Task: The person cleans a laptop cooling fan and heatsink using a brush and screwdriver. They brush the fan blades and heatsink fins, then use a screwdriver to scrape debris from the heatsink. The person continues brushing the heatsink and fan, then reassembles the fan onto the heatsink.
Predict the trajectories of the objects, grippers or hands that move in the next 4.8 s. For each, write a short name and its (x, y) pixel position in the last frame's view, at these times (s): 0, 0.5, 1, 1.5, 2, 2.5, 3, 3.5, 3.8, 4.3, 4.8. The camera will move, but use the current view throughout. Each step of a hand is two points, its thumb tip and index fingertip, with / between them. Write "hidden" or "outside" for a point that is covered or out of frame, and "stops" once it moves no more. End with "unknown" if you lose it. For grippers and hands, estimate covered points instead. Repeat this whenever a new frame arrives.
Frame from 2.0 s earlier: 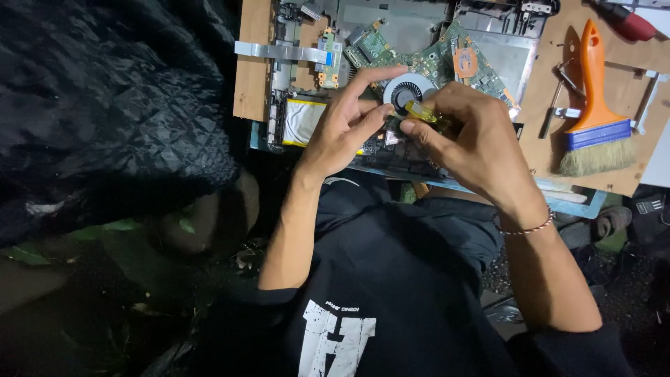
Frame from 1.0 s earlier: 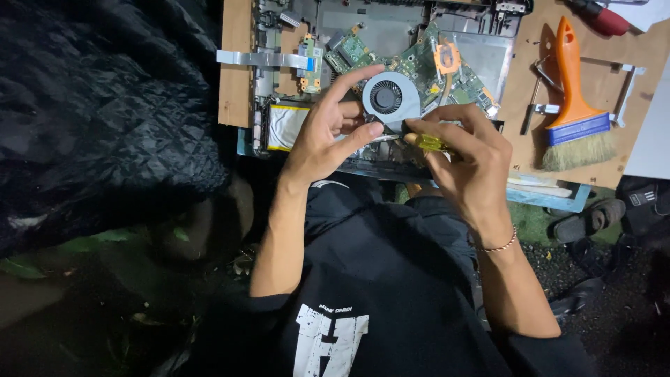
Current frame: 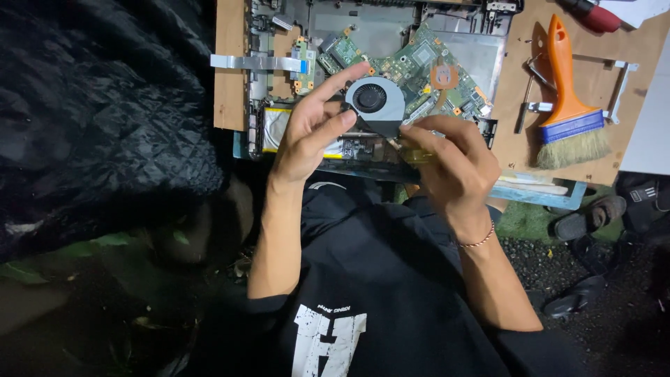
yellow-handled screwdriver: (415, 155) (406, 157) (397, 168) (412, 157) (419, 149) (412, 164) (417, 145) (415, 144) (414, 147) (416, 140) (411, 141)
left hand: (353, 123)/(362, 65) (350, 113)/(370, 109) (349, 111)/(365, 116) (357, 115)/(369, 121) (355, 114)/(372, 120) (347, 110)/(367, 119) (361, 119)/(375, 125) (368, 138)/(376, 132) (364, 129)/(369, 137) (362, 126)/(368, 143) (364, 125)/(374, 117)
right hand: (414, 144)/(408, 125) (414, 134)/(399, 124) (403, 133)/(399, 127) (412, 124)/(404, 120) (412, 125)/(403, 121) (400, 139)/(399, 129) (406, 124)/(400, 125) (409, 127)/(406, 128) (408, 128)/(405, 132) (410, 127)/(408, 131) (408, 134)/(405, 128)

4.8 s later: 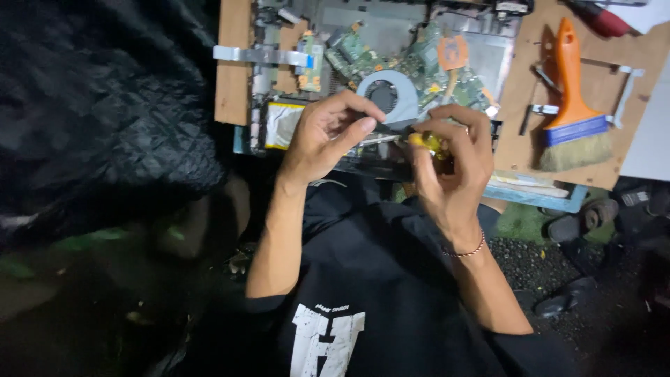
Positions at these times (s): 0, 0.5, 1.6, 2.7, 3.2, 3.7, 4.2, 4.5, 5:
laptop cooling fan with copper heatsink: (393, 98) (393, 92) (370, 80) (347, 68) (346, 69) (347, 67) stops
yellow-handled screwdriver: (429, 142) (538, 84) (514, 91) stops
orange-handled paintbrush: (572, 108) (572, 108) (617, 120) (413, 113) (397, 131) (427, 143) (433, 137) (401, 140) (402, 145)
left hand: (371, 124)/(381, 116) (370, 121)/(377, 115) (358, 111)/(342, 78) (347, 94)/(332, 61) (346, 95)/(330, 57) (347, 95)/(329, 58) (349, 95)/(331, 53) stops
right hand: (417, 135)/(414, 128) (527, 97)/(539, 78) (653, 107)/(629, 104) (420, 122)/(426, 102) (404, 144)/(405, 131) (439, 144)/(449, 136) (457, 136)/(460, 131) (413, 143)/(418, 140) (412, 148)/(419, 144)

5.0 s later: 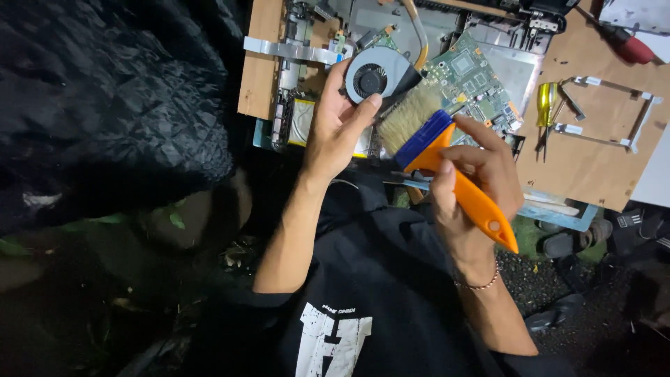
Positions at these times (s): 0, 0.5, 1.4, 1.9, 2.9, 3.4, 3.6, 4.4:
laptop cooling fan with copper heatsink: (380, 76) (379, 81) (385, 82) (385, 84) (390, 89) (392, 97) stops
orange-handled paintbrush: (438, 157) (447, 153) (427, 158) (428, 159) (431, 160) (465, 161) (463, 163) (458, 162)
left hand: (377, 105)/(365, 61) (376, 107)/(363, 62) (377, 110)/(374, 65) (378, 110)/(376, 65) (386, 115)/(387, 98) (386, 121)/(390, 104) (381, 120)/(387, 112) (402, 142)/(400, 115)
right hand: (441, 160)/(447, 156) (459, 155)/(467, 151) (394, 130)/(396, 132) (399, 130)/(395, 137) (402, 127)/(394, 135) (421, 126)/(436, 106) (424, 125)/(433, 117) (420, 126)/(429, 120)

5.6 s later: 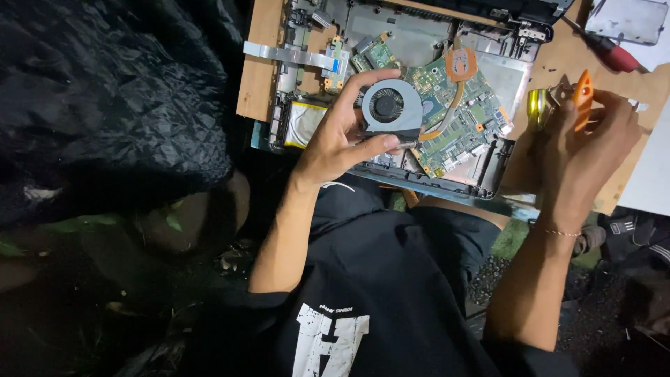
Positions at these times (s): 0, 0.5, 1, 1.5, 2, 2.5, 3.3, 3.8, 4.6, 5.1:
orange-handled paintbrush: (579, 117) (575, 156) stops
left hand: (393, 149)/(392, 74) (389, 149)/(394, 78) (389, 153)/(397, 82) (389, 154)/(395, 83) (389, 150)/(396, 82) (382, 146)/(396, 83) (385, 140)/(397, 84) (386, 143)/(398, 86) (387, 139)/(396, 85) (388, 137)/(395, 86)
right hand: (565, 94)/(587, 97) (405, 166)/(417, 150) (421, 156)/(431, 150) (419, 158)/(426, 156) (419, 158)/(428, 157) (404, 156)/(421, 140) (416, 145)/(418, 135) (416, 150)/(423, 138) (416, 150)/(418, 133) (417, 147)/(417, 133)

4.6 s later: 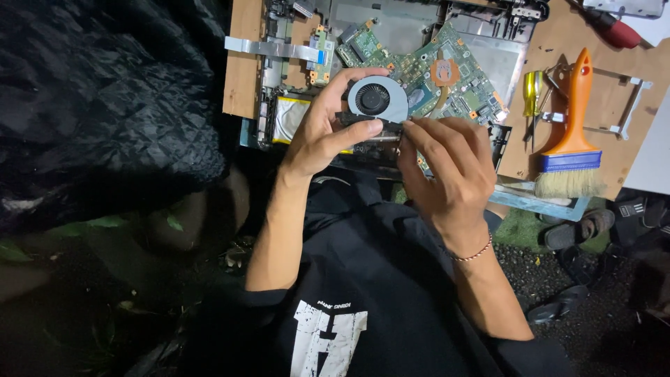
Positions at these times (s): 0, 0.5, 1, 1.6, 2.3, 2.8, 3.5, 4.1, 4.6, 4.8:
left hand: (375, 130)/(382, 72) (376, 127)/(382, 73) (375, 121)/(383, 73) (383, 123)/(384, 69) (384, 120)/(384, 69) (383, 119)/(384, 69) (380, 115)/(369, 62) (380, 121)/(369, 72) stops
right hand: (407, 140)/(406, 121) (407, 137)/(406, 121) (406, 138)/(407, 119) (396, 128)/(404, 126) (398, 122)/(404, 123) (398, 120)/(404, 122) (399, 139)/(416, 130) (389, 140)/(388, 134) (388, 143)/(389, 134) (386, 142)/(392, 141)

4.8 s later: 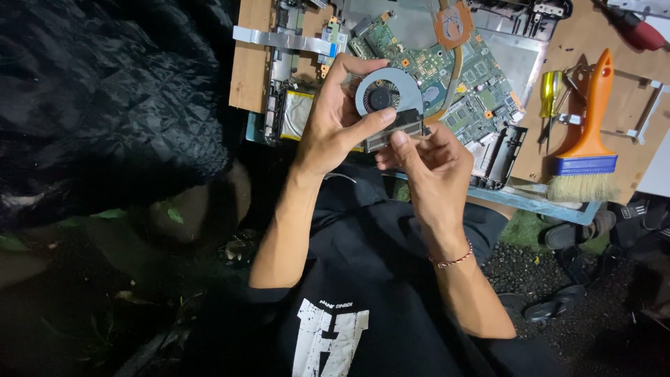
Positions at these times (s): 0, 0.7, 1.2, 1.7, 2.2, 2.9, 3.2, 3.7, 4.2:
laptop cooling fan with copper heatsink: (393, 97) (392, 97) (392, 98) (395, 99) (389, 106) (382, 105) (380, 100) stops
left hand: (390, 121)/(380, 69) (390, 121)/(377, 68) (392, 121)/(376, 73) (396, 123)/(389, 82) (398, 127)/(394, 100) (397, 120)/(388, 104) (385, 117)/(391, 79) (395, 122)/(390, 95) (388, 121)/(392, 87)
right hand: (396, 139)/(401, 139) (396, 140)/(401, 135) (403, 137)/(402, 126) (409, 136)/(412, 138) (424, 116)/(415, 110) (428, 108)/(428, 82) (534, 111)/(541, 99) (408, 128)/(399, 138) (408, 128)/(396, 135)

